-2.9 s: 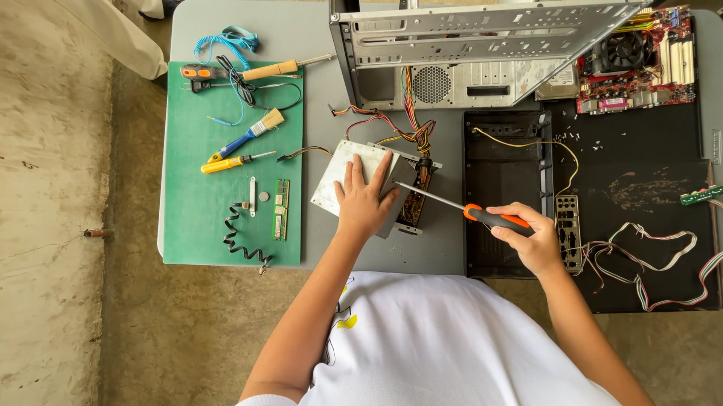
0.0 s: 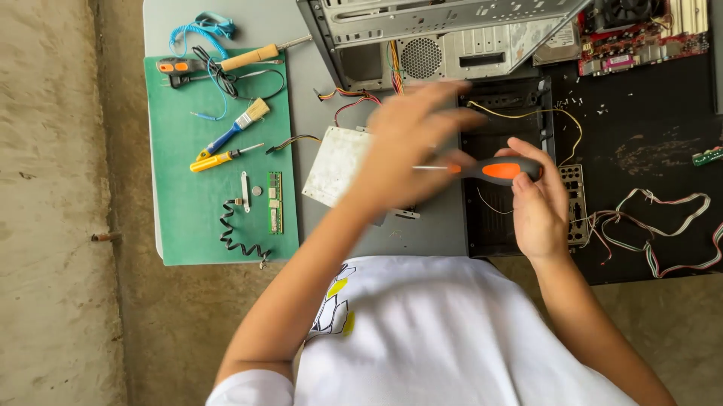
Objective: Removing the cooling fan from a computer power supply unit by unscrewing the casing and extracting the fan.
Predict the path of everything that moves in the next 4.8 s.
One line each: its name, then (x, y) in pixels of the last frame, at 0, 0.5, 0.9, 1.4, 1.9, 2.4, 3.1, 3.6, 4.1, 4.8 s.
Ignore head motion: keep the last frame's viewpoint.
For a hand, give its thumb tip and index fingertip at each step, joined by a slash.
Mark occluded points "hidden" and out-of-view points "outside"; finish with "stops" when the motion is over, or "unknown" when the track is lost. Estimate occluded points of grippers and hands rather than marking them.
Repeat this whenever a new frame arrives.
orange and gray screwdriver: (474, 169) (462, 166) (464, 177) (462, 176) (457, 189) (464, 179) (464, 175) (470, 175) (469, 177) (467, 185)
left hand: (470, 164)/(486, 143) (366, 133)/(368, 123) (395, 166)/(386, 130) (404, 174)/(400, 164) (405, 176)/(400, 163) (401, 174)/(401, 166) (399, 173)/(397, 168) (398, 179)/(400, 160) (398, 172)/(399, 169) (381, 182)/(391, 159)
right hand: (522, 177)/(515, 149) (523, 158)/(509, 146) (525, 161)/(504, 162) (521, 165)/(522, 156) (537, 170)/(525, 153) (497, 197)/(502, 169) (533, 163)/(508, 163) (539, 158)/(535, 153) (524, 154)/(502, 174) (512, 192)/(504, 167)

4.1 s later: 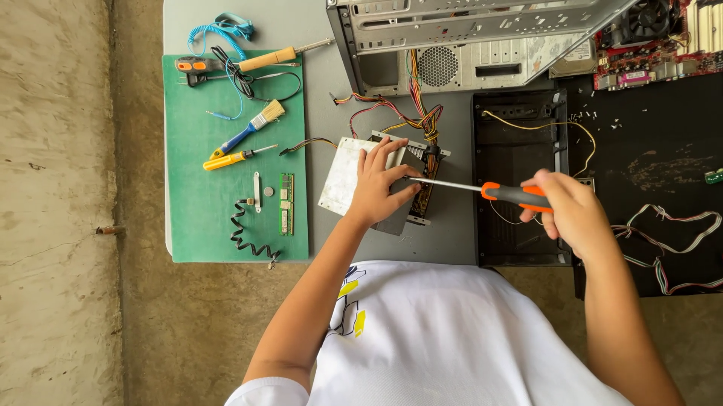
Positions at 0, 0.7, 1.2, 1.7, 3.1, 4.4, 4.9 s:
orange and gray screwdriver: (491, 192) (490, 199) (500, 205) (619, 192) (540, 215) (547, 180) (564, 171)
gray metal power supply cover: (367, 186) (367, 184) (367, 185) (373, 184) (380, 187) (429, 177) (449, 175)
left hand: (419, 183)/(420, 179) (400, 192)/(412, 170) (400, 190)/(411, 167) (400, 185)/(413, 164) (374, 173)/(353, 159) (372, 179)/(382, 223) (428, 230)/(375, 165)
right hand: (549, 171)/(524, 189) (536, 209)/(528, 183) (523, 212)/(521, 207) (632, 206)/(629, 205) (528, 242)/(523, 233) (487, 190)/(517, 202) (507, 179)/(529, 194)

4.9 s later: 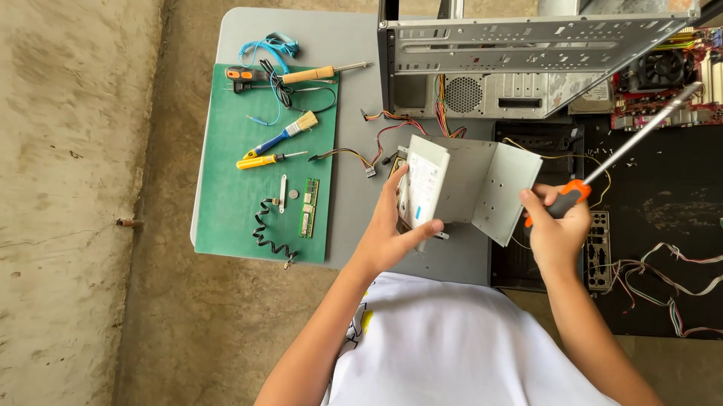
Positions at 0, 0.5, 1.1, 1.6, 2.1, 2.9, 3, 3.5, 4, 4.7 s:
orange and gray screwdriver: (578, 189) (536, 225) (699, 271) outside outside outside outside outside outside outside
gray metal power supply cover: (469, 186) (462, 224) (612, 222) (709, 206) (708, 207) (707, 206) (707, 206) (712, 228) outside (717, 223)
left hand: (451, 222)/(404, 166) (424, 225)/(411, 198) (475, 202)/(471, 183) (527, 205)/(510, 190) (550, 221)/(537, 210) (586, 238)/(591, 228) (566, 232)/(570, 223) (567, 240)/(569, 231) (557, 255)/(560, 245) (555, 257)/(555, 246)
right hand: (523, 194)/(544, 209) (501, 241)/(525, 254) (658, 269)/(659, 273) outside outside outside outside outside outside outside

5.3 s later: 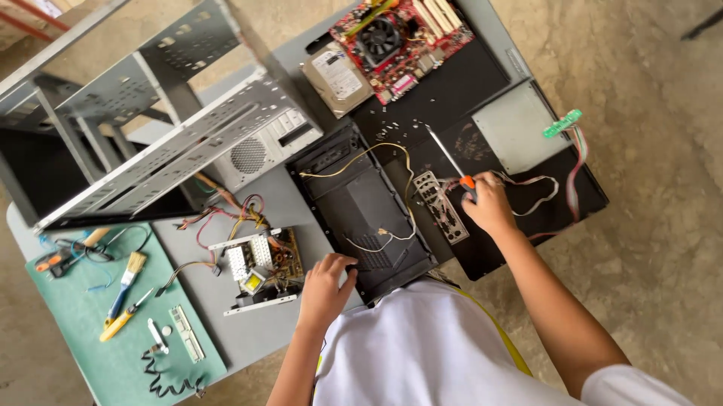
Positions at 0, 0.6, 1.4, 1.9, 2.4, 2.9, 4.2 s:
orange and gray screwdriver: (467, 183) (465, 202) (413, 152) (404, 165) (334, 247) (346, 256) (321, 269)
small yellow transformer with blue wires: (254, 282) (254, 282) (254, 282) (254, 282) (264, 274) (246, 271) (234, 303)
left hand: (353, 271)/(354, 263) (224, 279)/(210, 271) (224, 297)/(230, 291) (246, 301)/(249, 295) (273, 289)/(249, 274) (230, 276)/(241, 276) (227, 307)/(223, 296)
right hand: (464, 202)/(474, 198) (464, 217)/(468, 217) (408, 180)/(408, 165) (405, 191)/(406, 182) (338, 262)/(334, 266) (349, 270)/(346, 274) (330, 285)/(322, 287)

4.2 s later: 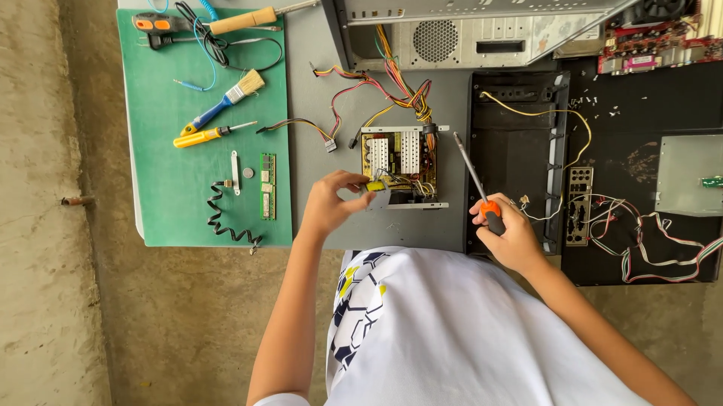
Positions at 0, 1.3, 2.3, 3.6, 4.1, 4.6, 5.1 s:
orange and gray screwdriver: (489, 209) (482, 166) (479, 183) (547, 162) (603, 204) outside (710, 167)
small yellow transformer with blue wires: (378, 193) (454, 187) (453, 201) (507, 177) (542, 204) (701, 245) (672, 167)
left hand: (377, 194)/(366, 180) (374, 167)/(379, 162) (407, 169)/(396, 174) (465, 177)/(457, 163) (479, 173)/(478, 161) (486, 175)/(488, 163) (480, 182)/(481, 170)
right hand: (486, 228)/(484, 227) (449, 199)/(472, 186) (449, 212)/(470, 203) (533, 176)/(511, 167) (531, 226)/(576, 213) (677, 241)/(716, 243) (656, 173)/(695, 168)

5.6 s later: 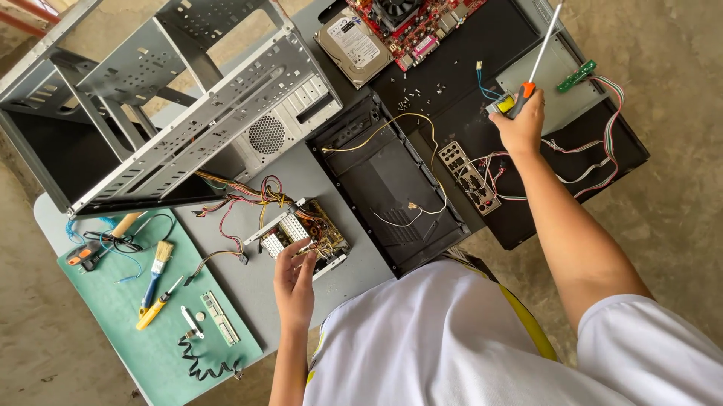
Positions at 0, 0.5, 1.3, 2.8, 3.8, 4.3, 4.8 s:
orange and gray screwdriver: (528, 90) (524, 95) (413, 223) (324, 265) (365, 230) (399, 199) (382, 214)
power supply base with circuit board: (303, 240) (303, 240) (303, 240) (300, 242) (312, 240) (320, 237) (315, 244)
left hand: (311, 254)/(309, 243) (305, 258)/(302, 246) (292, 275)/(284, 264) (301, 297)/(282, 278) (283, 235)/(265, 234) (300, 218)/(296, 213) (288, 217)/(290, 211)
right hand: (491, 115)/(522, 93) (491, 119)/(524, 99) (415, 234)/(414, 230) (358, 253)/(356, 234) (387, 261)/(377, 238) (402, 222)/(417, 201) (295, 209)/(302, 202)

